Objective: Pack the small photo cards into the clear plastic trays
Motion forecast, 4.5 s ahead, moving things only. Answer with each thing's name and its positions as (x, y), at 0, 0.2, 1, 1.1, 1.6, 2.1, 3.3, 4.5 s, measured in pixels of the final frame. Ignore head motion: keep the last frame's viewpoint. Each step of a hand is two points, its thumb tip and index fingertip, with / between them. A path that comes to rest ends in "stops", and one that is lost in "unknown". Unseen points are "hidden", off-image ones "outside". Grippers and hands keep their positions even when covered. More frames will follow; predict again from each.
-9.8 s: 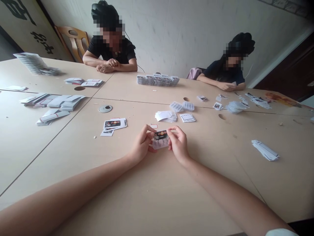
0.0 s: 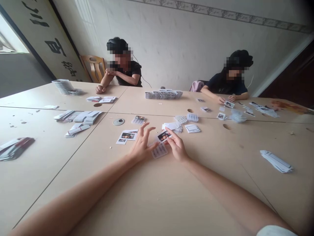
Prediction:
small dark photo card: (164, 136) (164, 136) (162, 140) (161, 139) (163, 139) (162, 140) (157, 142) (155, 139)
white backing paper: hidden hidden hidden hidden hidden (164, 139) (161, 145) (161, 143)
left hand: (159, 142)/(157, 129) (159, 144)/(158, 133) (158, 144)/(161, 137) (157, 143)/(159, 137) (158, 141)/(160, 140) (161, 145)/(162, 140) (158, 143)/(160, 142) (154, 137)/(156, 138)
right hand: (168, 137)/(165, 127) (167, 139)/(165, 128) (165, 138)/(167, 139) (165, 138)/(167, 140) (164, 141)/(162, 139) (162, 143)/(161, 141) (163, 141)/(164, 147) (165, 141)/(166, 145)

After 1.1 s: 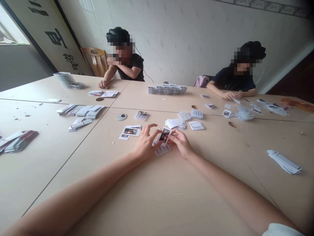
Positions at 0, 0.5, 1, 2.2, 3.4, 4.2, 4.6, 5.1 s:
small dark photo card: (164, 136) (166, 136) (165, 136) (160, 138) (158, 135) (161, 133) (161, 133) (156, 129)
white backing paper: hidden hidden (168, 135) (164, 141) (164, 139) (164, 143) (163, 141) (162, 140)
left hand: (160, 140)/(162, 133) (161, 138)/(163, 136) (164, 141)/(165, 136) (161, 139)/(163, 139) (157, 133)/(158, 134) (160, 138)/(162, 138) (159, 136)/(159, 137) (153, 128)/(155, 128)
right hand: (169, 135)/(170, 136) (167, 138)/(165, 136) (165, 139)/(164, 137) (166, 138)/(167, 143) (168, 138)/(169, 142) (167, 136)/(166, 140) stops

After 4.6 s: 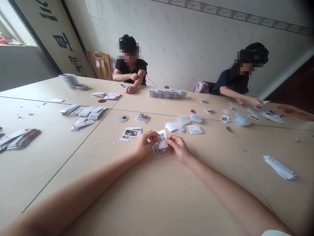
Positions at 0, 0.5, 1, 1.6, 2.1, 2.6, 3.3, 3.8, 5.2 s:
small dark photo card: (161, 135) (157, 131) (156, 131) (160, 136) (160, 137) (161, 136) (158, 133) (158, 134) (156, 135)
white backing paper: (163, 144) (162, 142) (163, 144) (162, 151) (164, 150) (165, 149) (164, 142) (163, 143) (177, 127)
left hand: (159, 138)/(159, 139) (154, 130)/(155, 130) (154, 130)/(153, 137) (159, 134)/(156, 144) (159, 134)/(157, 144) (159, 134)/(157, 143) (157, 132)/(156, 139) (157, 132)/(155, 141) (157, 135)/(159, 137)
right hand: (167, 139)/(166, 143) (166, 140)/(166, 145) (167, 141)/(169, 146) (165, 141)/(166, 142) (167, 139)/(167, 142) (168, 137)/(168, 142) (175, 133)/(176, 139) (170, 137)/(165, 141) (174, 136)/(187, 122)

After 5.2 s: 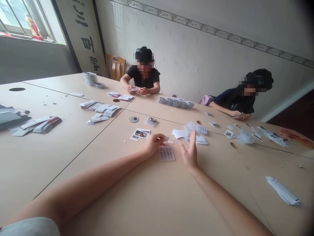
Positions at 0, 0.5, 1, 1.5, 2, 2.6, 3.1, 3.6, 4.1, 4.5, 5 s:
small dark photo card: (165, 139) (164, 137) (166, 136) (168, 135) (173, 140) (175, 147) (172, 149) (170, 143) (171, 144) (173, 146) (174, 145)
left hand: (166, 139)/(167, 141) (165, 137)/(165, 136) (166, 136)/(166, 139) (168, 145)/(173, 137) (171, 152)/(178, 150) (173, 154)/(174, 156) (169, 149)/(174, 149) (166, 142)/(168, 139) (166, 143)/(170, 139) (170, 147)/(174, 141) (170, 149)/(175, 141)
right hand: (181, 143)/(195, 131) (183, 142)/(189, 133) (183, 142)/(184, 135) (182, 140)/(179, 141) (183, 140)/(183, 135) (177, 143)/(175, 142) (175, 145)/(174, 144) (177, 144)/(176, 142) (181, 141)/(178, 141) (174, 145)/(173, 142) (177, 143)/(176, 144)

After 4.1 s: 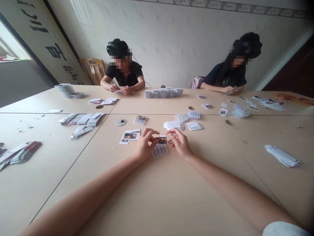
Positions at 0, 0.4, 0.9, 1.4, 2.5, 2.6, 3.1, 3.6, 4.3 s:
clear plastic tray: (160, 151) (160, 151) (160, 151) (160, 149) (162, 144) stops
small dark photo card: (161, 140) (163, 142) (164, 140) (173, 125) (175, 121) (176, 121) (174, 121) stops
left hand: (156, 140)/(160, 135) (160, 143)/(163, 137) (161, 146)/(164, 136) (164, 149)/(161, 132) (165, 151)/(159, 129) (163, 147)/(159, 131) stops
right hand: (170, 134)/(168, 134) (164, 141)/(164, 137) (166, 138)/(167, 139) (174, 132)/(175, 122) (168, 138)/(178, 120) (169, 137)/(178, 120) (169, 138)/(177, 121) stops

